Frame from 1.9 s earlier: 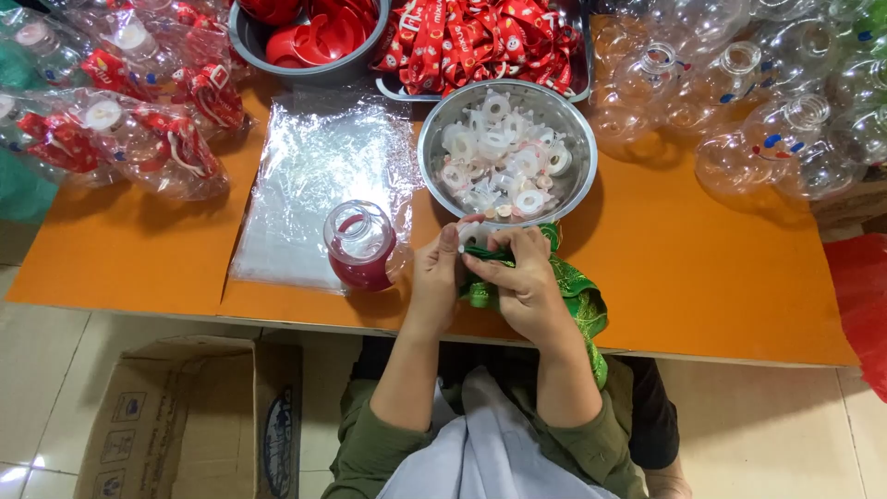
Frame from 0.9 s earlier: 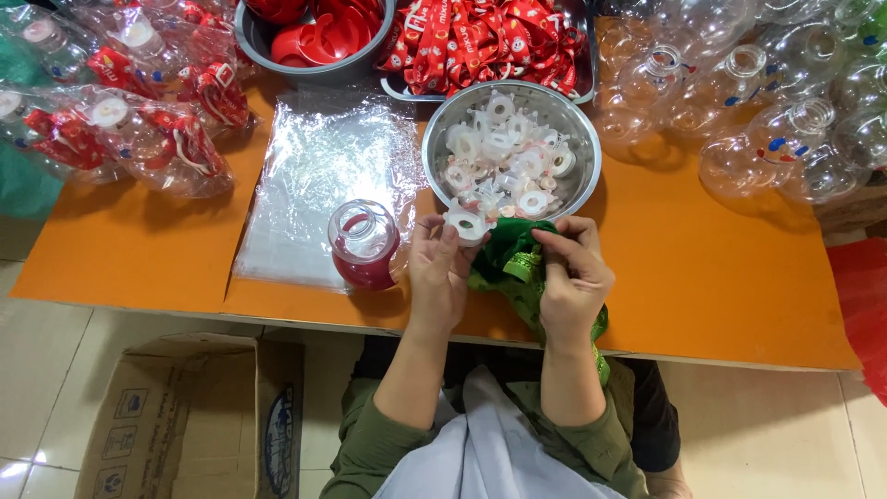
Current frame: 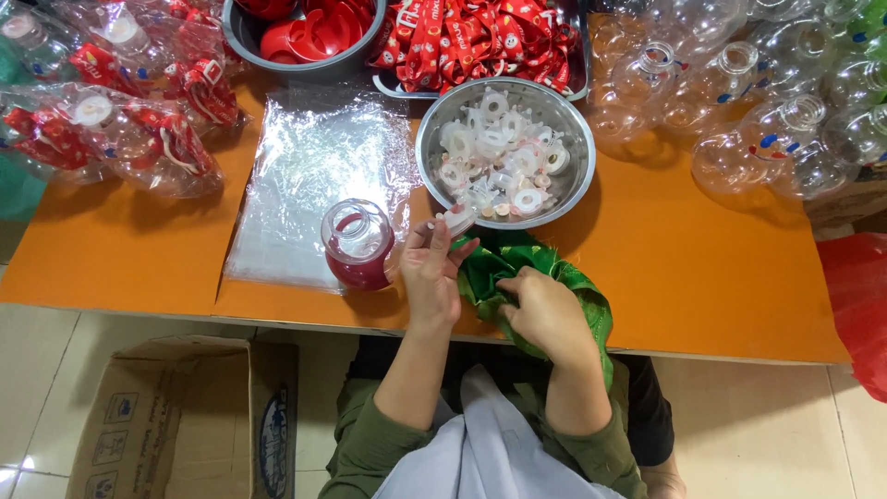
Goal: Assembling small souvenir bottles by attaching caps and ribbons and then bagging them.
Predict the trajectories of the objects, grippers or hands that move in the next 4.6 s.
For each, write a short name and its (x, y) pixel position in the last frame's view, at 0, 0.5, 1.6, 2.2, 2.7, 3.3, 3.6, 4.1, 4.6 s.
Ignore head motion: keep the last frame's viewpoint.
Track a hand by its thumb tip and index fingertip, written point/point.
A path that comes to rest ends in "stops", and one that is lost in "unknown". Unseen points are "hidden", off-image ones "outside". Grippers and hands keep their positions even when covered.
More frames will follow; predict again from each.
white plastic bottle cap: (457, 220) (459, 220) (461, 214) (490, 235) (508, 243) (503, 249) (489, 249) (486, 253) (500, 262)
green cloth with gold pattern: (538, 281) (511, 270) (524, 281) stops
left hand: (437, 225)/(438, 224) (442, 221)/(444, 225) (437, 214)/(452, 212) (463, 233)/(471, 237) (518, 265)/(506, 241) (509, 266)/(499, 251) (493, 262)/(482, 252) (491, 263)/(479, 249) (495, 267)/(486, 255)
right hand: (506, 311)/(501, 284) (518, 263)/(510, 246) (510, 197)/(518, 192) (502, 245)/(510, 242) (524, 243)/(526, 244) (516, 248)/(519, 246) (507, 248)/(503, 252) (498, 268)/(492, 260) (515, 267)/(525, 232)

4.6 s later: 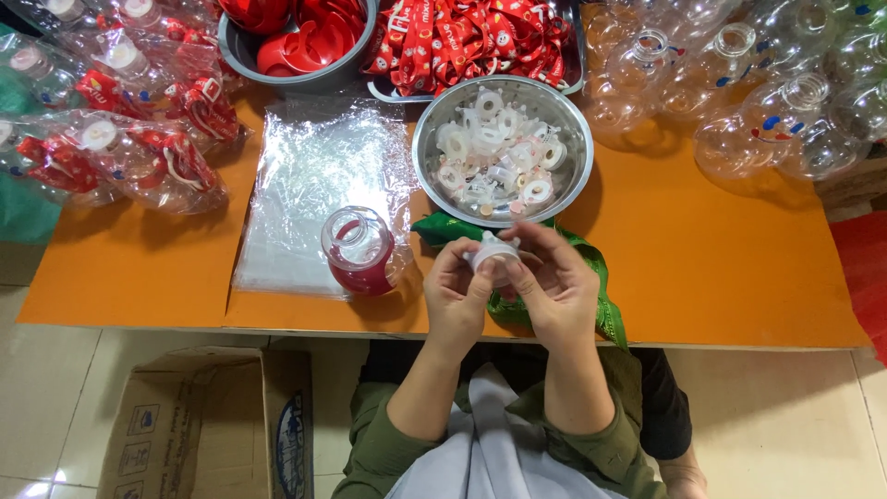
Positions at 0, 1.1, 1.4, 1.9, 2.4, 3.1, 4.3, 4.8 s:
white plastic bottle cap: (493, 258) (489, 252) (495, 245) (495, 244) (489, 250) (493, 248) (476, 227) (491, 236)
small pink cap plug: hidden hidden hidden hidden hidden hidden (476, 227) (496, 249)
left hand: (489, 263)/(481, 252) (491, 262)/(485, 248) (498, 259)/(491, 227) (491, 254)/(488, 239) (492, 262)/(485, 246) (490, 258)/(489, 239) (470, 243)/(469, 222) (500, 256)/(485, 238)
right hand: (507, 262)/(516, 226) (502, 256)/(504, 234) (502, 253)/(512, 225) (503, 248)/(513, 226) (496, 251)/(495, 231) (502, 252)/(498, 248) (506, 238)/(511, 225) (500, 247)/(510, 225)

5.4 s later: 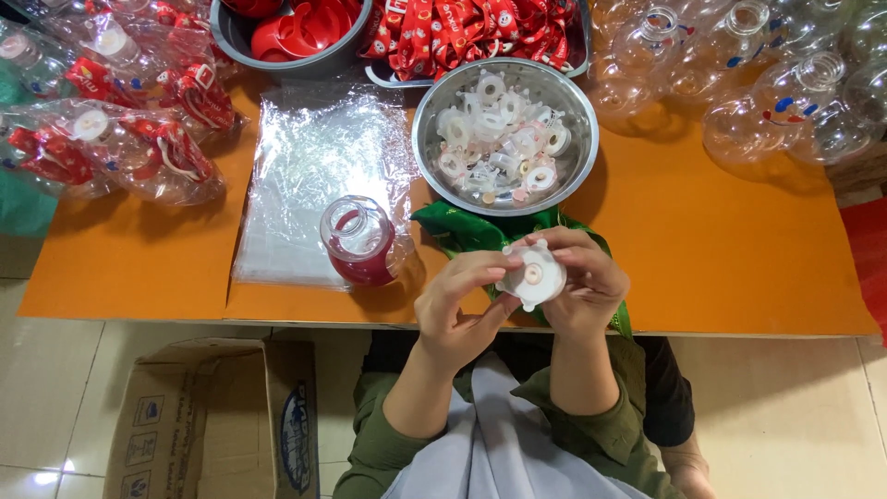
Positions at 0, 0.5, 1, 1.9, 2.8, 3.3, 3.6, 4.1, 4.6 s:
white plastic bottle cap: (532, 273) (517, 264) (505, 248) (495, 244) (501, 246) (502, 248) (503, 249) (496, 242) (499, 240)
small pink cap plug: (532, 273) (519, 263) (507, 255) hidden (503, 253) (503, 254) hidden hidden hidden
left hand: (530, 287)/(509, 269) (515, 280)/(505, 257) (503, 254)/(505, 243) (497, 247)/(491, 239) (496, 252)/(494, 241) (497, 252)/(497, 243) (509, 261)/(499, 243) (501, 252)/(495, 237) (503, 252)/(496, 235)
right hand: (532, 279)/(557, 261) (527, 274)/(547, 257) (517, 247)/(514, 239) (504, 246)/(506, 245) (509, 256)/(508, 246) (508, 257)/(509, 250) (509, 257)/(509, 252) (504, 247)/(503, 238) (507, 245)/(506, 243)

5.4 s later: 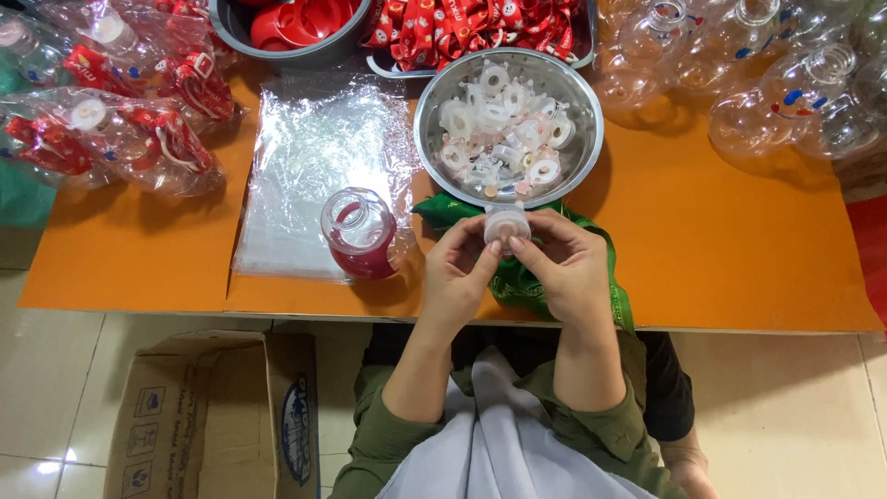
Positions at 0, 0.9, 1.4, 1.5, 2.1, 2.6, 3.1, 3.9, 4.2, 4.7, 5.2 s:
white plastic bottle cap: (506, 227) (497, 229) (510, 227) (515, 222) (521, 256) (514, 214) (432, 194) (426, 198) (434, 195) (431, 195) (425, 194)
clear souvenir bottle with red band: (360, 233) (360, 233) (360, 233) (360, 233) (363, 234) (382, 235) (417, 224) (432, 224) stops
small pink cap plug: (507, 231) hidden hidden hidden (521, 256) (513, 211) (432, 194) hidden hidden hidden hidden
left hand: (504, 242)/(501, 223) (490, 239)/(488, 235) (503, 246)/(499, 233) (505, 254)/(500, 228) (391, 225)/(310, 198) (412, 232)/(350, 197) (441, 228)/(413, 188) (451, 241)/(427, 186) (451, 239)/(427, 183) (443, 242)/(420, 182) (449, 230)/(417, 185)
right hand: (507, 238)/(510, 223) (495, 233)/(503, 230) (497, 245)/(513, 197) (499, 238)/(518, 193) (538, 295)/(533, 220) (541, 215)/(517, 189) (424, 220)/(452, 181) (434, 218)/(400, 186) (425, 219)/(424, 177) (431, 219)/(411, 180) (425, 216)/(399, 180)

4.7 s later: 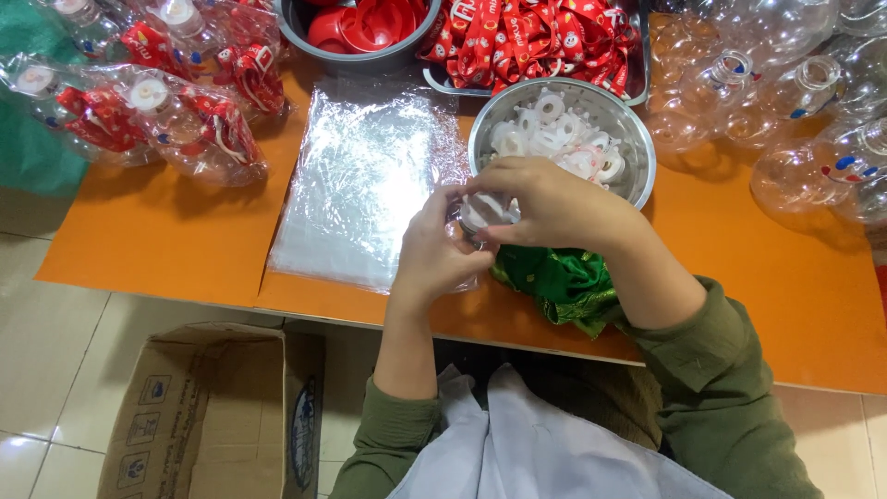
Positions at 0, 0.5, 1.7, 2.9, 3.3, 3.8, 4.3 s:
left hand: (486, 257)/(471, 196) (494, 247)/(468, 199) (501, 247)/(477, 192) (502, 238)/(474, 193) (509, 243)/(479, 193) (504, 234)/(479, 194) (505, 234)/(475, 188)
right hand: (484, 234)/(469, 194) (479, 231)/(458, 193) (466, 232)/(490, 189) (467, 225)/(452, 159) (476, 230)/(468, 187) (480, 221)/(472, 178) (462, 215)/(475, 174)

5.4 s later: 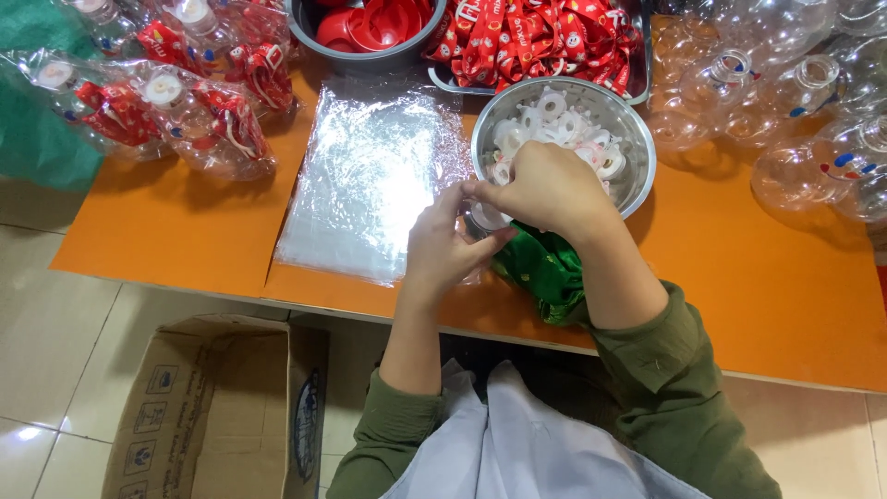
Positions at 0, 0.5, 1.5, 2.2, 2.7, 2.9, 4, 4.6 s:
white plastic bottle cap: (486, 212) (487, 200) (474, 201) (427, 202) (425, 200) (427, 200) (404, 174) (374, 154)
clear souvenir bottle with red band: (478, 237) (476, 235) (465, 236) (432, 232) (433, 233) (431, 233) (411, 208) (385, 184)
small pink cap plug: hidden hidden hidden (429, 199) (425, 197) (427, 197) (405, 171) (375, 151)
left hand: (513, 239)/(477, 194) (506, 224)/(480, 185) (496, 235)/(476, 185) (418, 224)/(420, 173) (402, 189)/(426, 196) (414, 186)/(422, 198) (343, 153)/(393, 154) (321, 151)/(355, 127)
right hand: (478, 191)/(523, 212) (487, 217)/(486, 177) (465, 213)/(472, 180) (466, 212)/(451, 172) (442, 198)/(442, 179) (442, 194)/(444, 181) (422, 163)/(412, 152) (391, 149)/(385, 133)

